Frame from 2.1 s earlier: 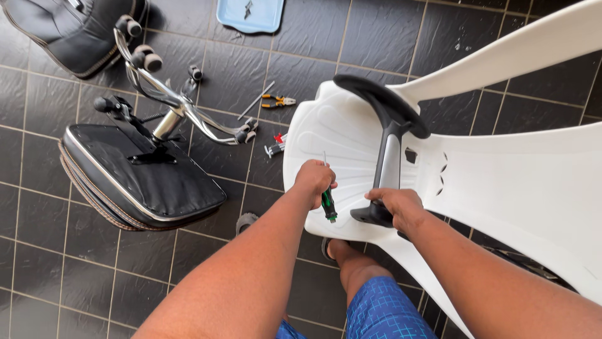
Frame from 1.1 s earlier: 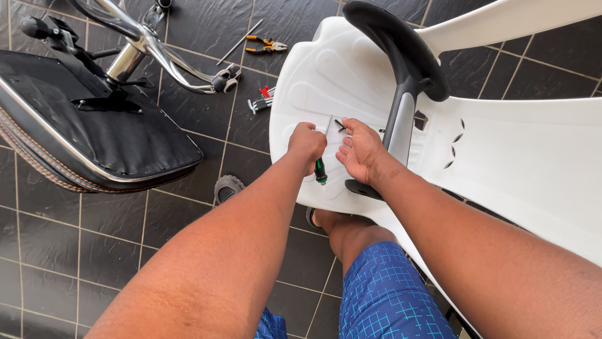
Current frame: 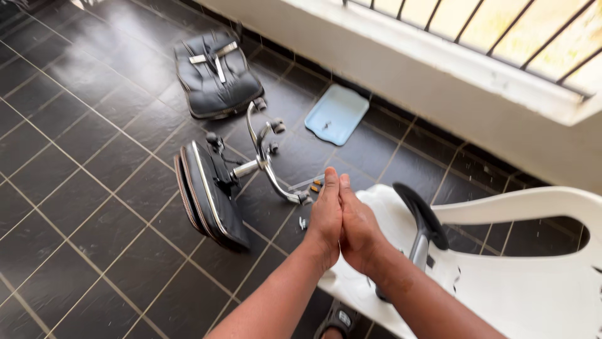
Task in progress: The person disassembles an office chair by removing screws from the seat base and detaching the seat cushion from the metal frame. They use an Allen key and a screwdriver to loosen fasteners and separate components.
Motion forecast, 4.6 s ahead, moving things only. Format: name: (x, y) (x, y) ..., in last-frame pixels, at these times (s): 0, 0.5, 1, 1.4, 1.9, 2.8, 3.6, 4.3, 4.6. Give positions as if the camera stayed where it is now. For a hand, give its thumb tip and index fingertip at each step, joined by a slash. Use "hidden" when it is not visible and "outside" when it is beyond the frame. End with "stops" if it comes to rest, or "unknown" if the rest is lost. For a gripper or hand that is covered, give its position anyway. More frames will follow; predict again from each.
office chair seat with wheeled base: (213, 195) (213, 195) (213, 195) (213, 195) (213, 195) (207, 175) (194, 164) (181, 149) (199, 166)
left hand: (326, 173)/(352, 184) (73, 194)/(139, 186) (29, 168)/(89, 182) (109, 123)/(141, 140) (151, 117)/(166, 136) (183, 143)/(176, 144) (177, 119)/(175, 120) (171, 137)/(174, 129) (176, 148)/(183, 136)
right hand: (346, 180)/(319, 196) (93, 197)/(98, 213) (75, 159)/(94, 180) (137, 140)/(151, 146) (158, 132)/(177, 132) (163, 151)/(207, 134) (178, 138)/(192, 134) (200, 134)/(208, 138) (224, 162)/(241, 158)

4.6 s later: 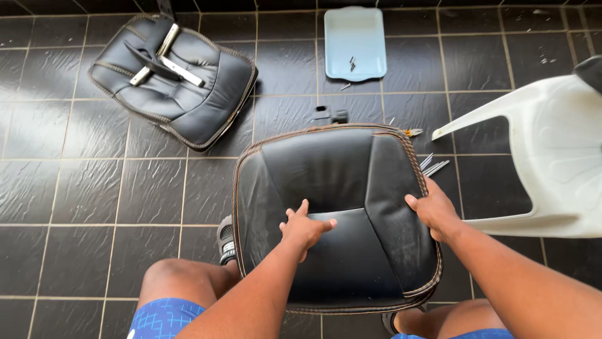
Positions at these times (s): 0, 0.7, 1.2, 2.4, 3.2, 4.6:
office chair seat with wheeled base: (336, 217) (275, 112) stops
left hand: (335, 222)/(303, 199) (316, 170)/(320, 171) (303, 163)/(343, 185) outside outside (130, 53)/(142, 66)
right hand: (405, 195)/(411, 174) (327, 172)/(341, 165) (324, 178)/(293, 183) outside outside (113, 38)/(118, 42)

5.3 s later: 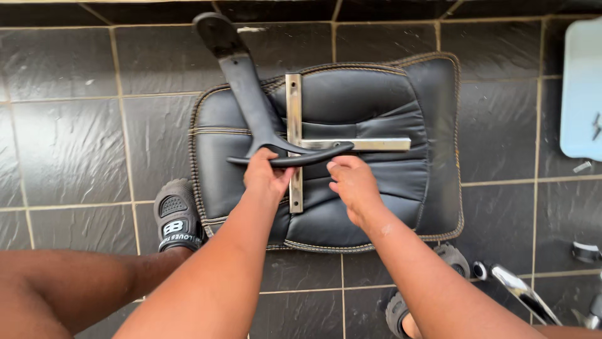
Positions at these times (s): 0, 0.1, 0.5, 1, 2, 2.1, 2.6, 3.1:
black padded backrest: (327, 155) (327, 155) (327, 155) (327, 155) (331, 147) (332, 135) (327, 129) (317, 143)
black armrest: (256, 113) (235, 111) (165, 134) (143, 117) stops
T-shaped metal bracket: (318, 144) (318, 144) (318, 144) (319, 163) (297, 140) (295, 138) (301, 138) (296, 135)
left hand: (273, 152)/(275, 153) (249, 145)/(249, 146) (176, 131)/(198, 141) (234, 159)/(188, 189) (224, 139)/(230, 151) (237, 130)/(244, 143) (206, 130)/(240, 143) (196, 133)/(217, 151)
right hand: (332, 165)/(333, 161) (335, 163)/(338, 159) (345, 167)/(364, 141) (356, 194)/(363, 182) (299, 190)/(310, 187) (292, 191)/(302, 188) (295, 187)/(306, 184) (286, 201)/(301, 199)

